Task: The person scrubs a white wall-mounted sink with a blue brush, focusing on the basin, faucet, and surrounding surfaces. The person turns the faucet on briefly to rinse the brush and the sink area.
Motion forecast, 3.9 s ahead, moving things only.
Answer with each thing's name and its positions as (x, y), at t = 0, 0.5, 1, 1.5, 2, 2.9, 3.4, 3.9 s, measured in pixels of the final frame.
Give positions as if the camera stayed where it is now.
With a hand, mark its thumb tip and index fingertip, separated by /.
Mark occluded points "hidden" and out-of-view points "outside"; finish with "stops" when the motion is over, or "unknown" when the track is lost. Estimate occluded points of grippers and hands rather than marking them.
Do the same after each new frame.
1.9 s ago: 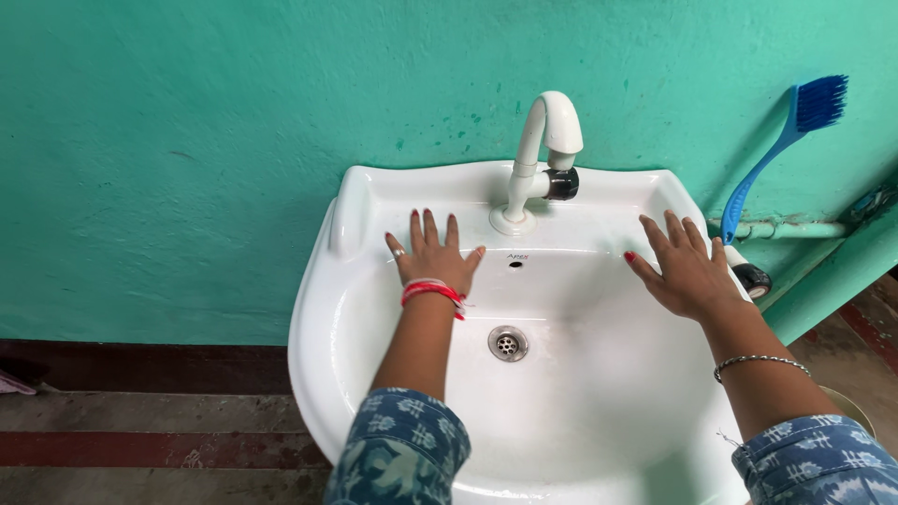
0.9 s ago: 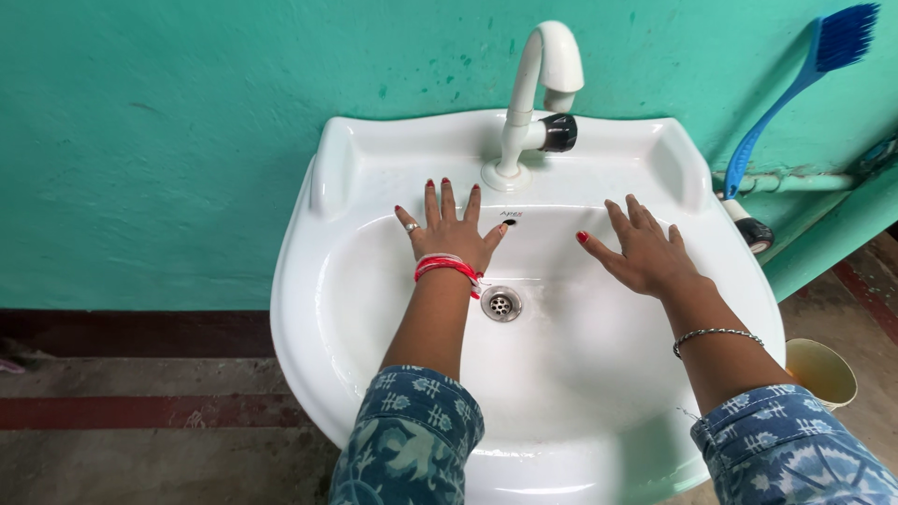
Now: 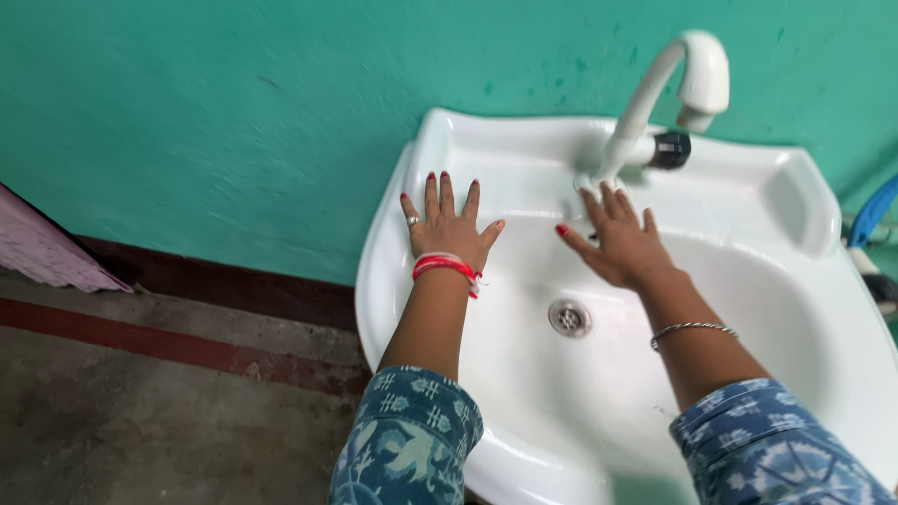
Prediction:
left hand: (500, 221)/(474, 180) (547, 125)/(512, 80) (620, 177)/(577, 142) (680, 231)/(641, 186) (684, 236)/(673, 191) (510, 205)/(481, 162) (413, 194)/(373, 153) (549, 226)/(527, 169)
right hand: (562, 235)/(587, 188) (697, 170)/(730, 108) outside (750, 236)/(780, 194) (712, 203)/(733, 168) (529, 232)/(535, 180) (463, 202)/(492, 148) (607, 267)/(622, 198)

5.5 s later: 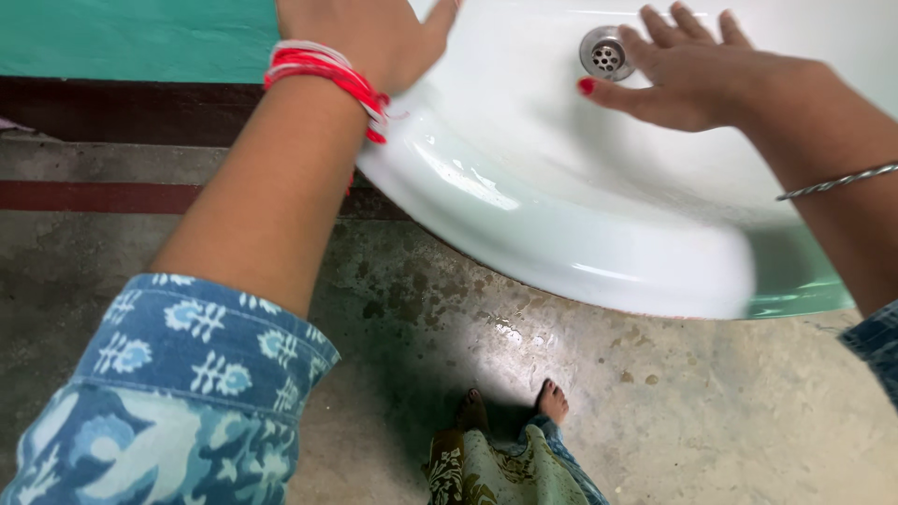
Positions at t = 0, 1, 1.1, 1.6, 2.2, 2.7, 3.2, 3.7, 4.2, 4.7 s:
left hand: (465, 6)/(393, 10) outside outside/(842, 10) (762, 154)/(741, 40) outside outside outside outside outside outside
right hand: (600, 93)/(629, 25) outside outside (709, 198)/(772, 69) (644, 78)/outside outside outside outside outside outside

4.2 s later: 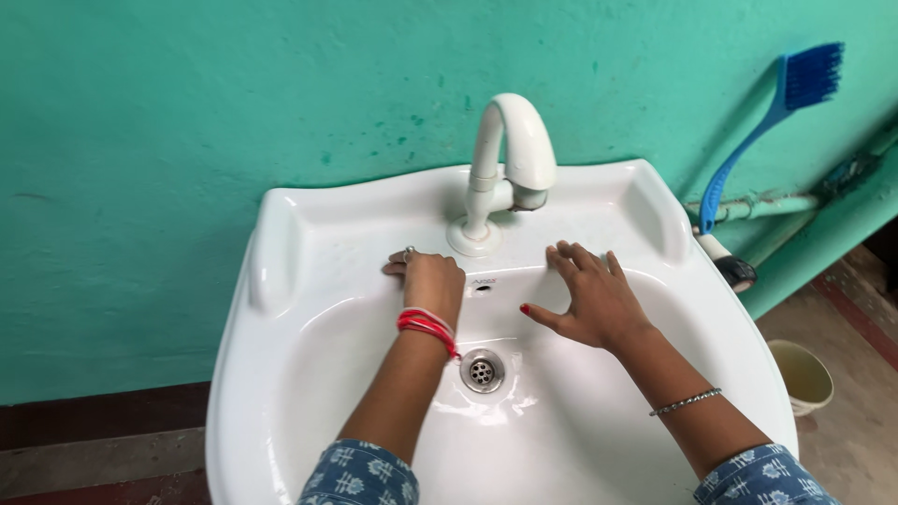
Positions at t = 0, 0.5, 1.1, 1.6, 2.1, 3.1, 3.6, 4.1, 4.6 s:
blue scrub brush: (765, 126) (765, 126) (762, 131) (781, 103) (689, 163) (474, 302) (472, 330) (452, 338) (449, 333)
left hand: (426, 283)/(415, 274) (437, 285)/(413, 268) (641, 229)/(646, 209) (647, 234)/(642, 206) (624, 253)/(612, 231) (443, 326)/(436, 311) (444, 366)/(445, 355) (434, 371)/(434, 368) (434, 363)/(438, 359)
right hand: (528, 311)/(555, 250) (566, 303)/(561, 256) (734, 156)/(751, 151) (766, 116)/(765, 112) (645, 198)/(619, 196) (568, 236)/(564, 180) (537, 202)/(541, 178) (533, 211)/(548, 190) (538, 203)/(530, 170)

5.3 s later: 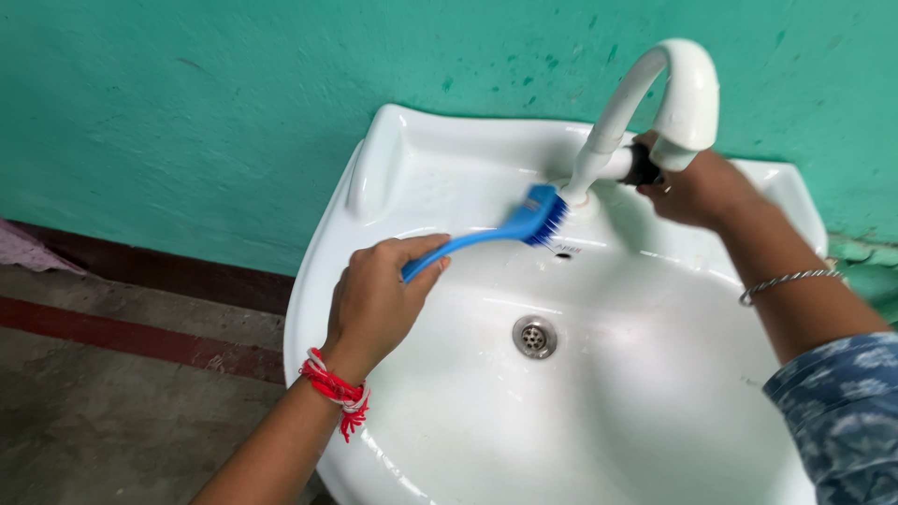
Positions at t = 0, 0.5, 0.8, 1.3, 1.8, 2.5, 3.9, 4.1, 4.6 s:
blue scrub brush: (474, 238) (522, 246) (577, 246) (598, 212) (593, 201) (587, 211) (546, 185) (556, 214) (546, 209)
left hand: (442, 267)/(439, 250) (529, 266)/(546, 248) (565, 253)/(566, 244) (460, 234)/(460, 215) (399, 255)/(403, 203) (392, 257)/(398, 206) stops
right hand: (636, 199)/(637, 144) (555, 269)/(549, 255) (592, 254)/(564, 256) (616, 220)/(594, 205) (605, 219)/(604, 204) (611, 226)/(605, 208) (561, 201)/(558, 189) (588, 229)/(588, 220) (570, 222)/(564, 209)

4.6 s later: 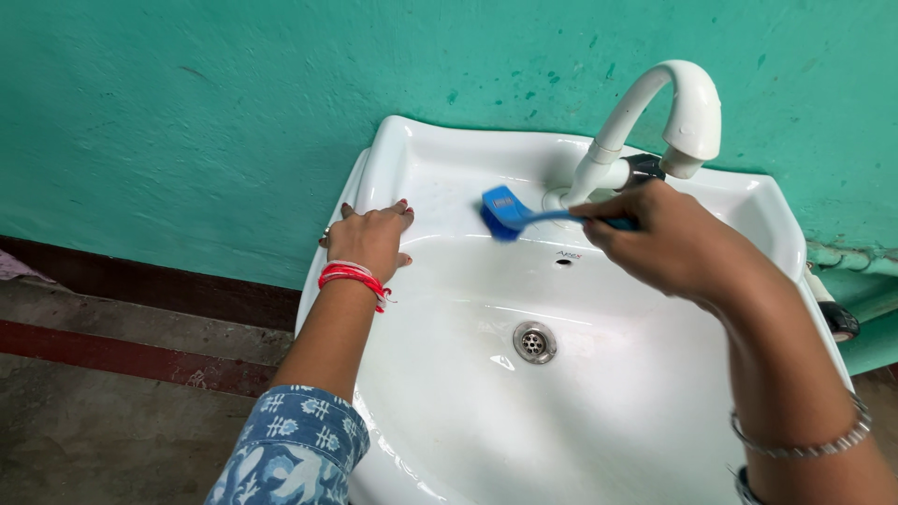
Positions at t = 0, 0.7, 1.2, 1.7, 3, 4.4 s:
blue scrub brush: (558, 216) (552, 214) (537, 226) (524, 231) (507, 214) (567, 204)
right hand: (583, 228)/(575, 216) (579, 230)/(571, 216) (569, 247)/(560, 233) (547, 251)/(538, 235) (526, 237)/(516, 219) (592, 222)/(585, 206)

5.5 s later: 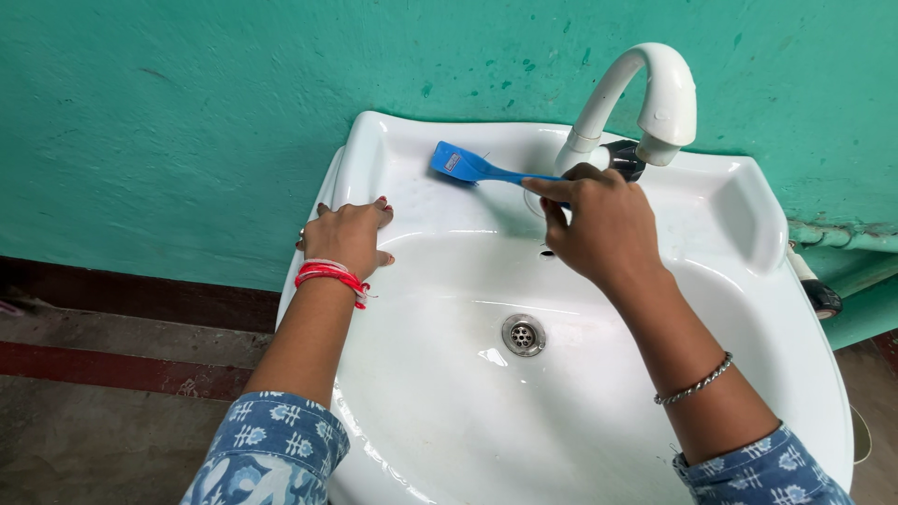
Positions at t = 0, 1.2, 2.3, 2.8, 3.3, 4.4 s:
blue scrub brush: (514, 178) (482, 188) (472, 178) (463, 184) (433, 210) (448, 229)
left hand: (385, 265)/(384, 222) (383, 265)/(382, 223) (387, 262)/(382, 228) (387, 271)/(382, 194) (385, 269)/(340, 179) (386, 267)/(329, 181)
right hand: (559, 208)/(536, 185) (528, 220)/(501, 196) (497, 197)/(488, 180) (492, 192)/(487, 180) (457, 218)/(454, 205) (480, 240)/(464, 231)

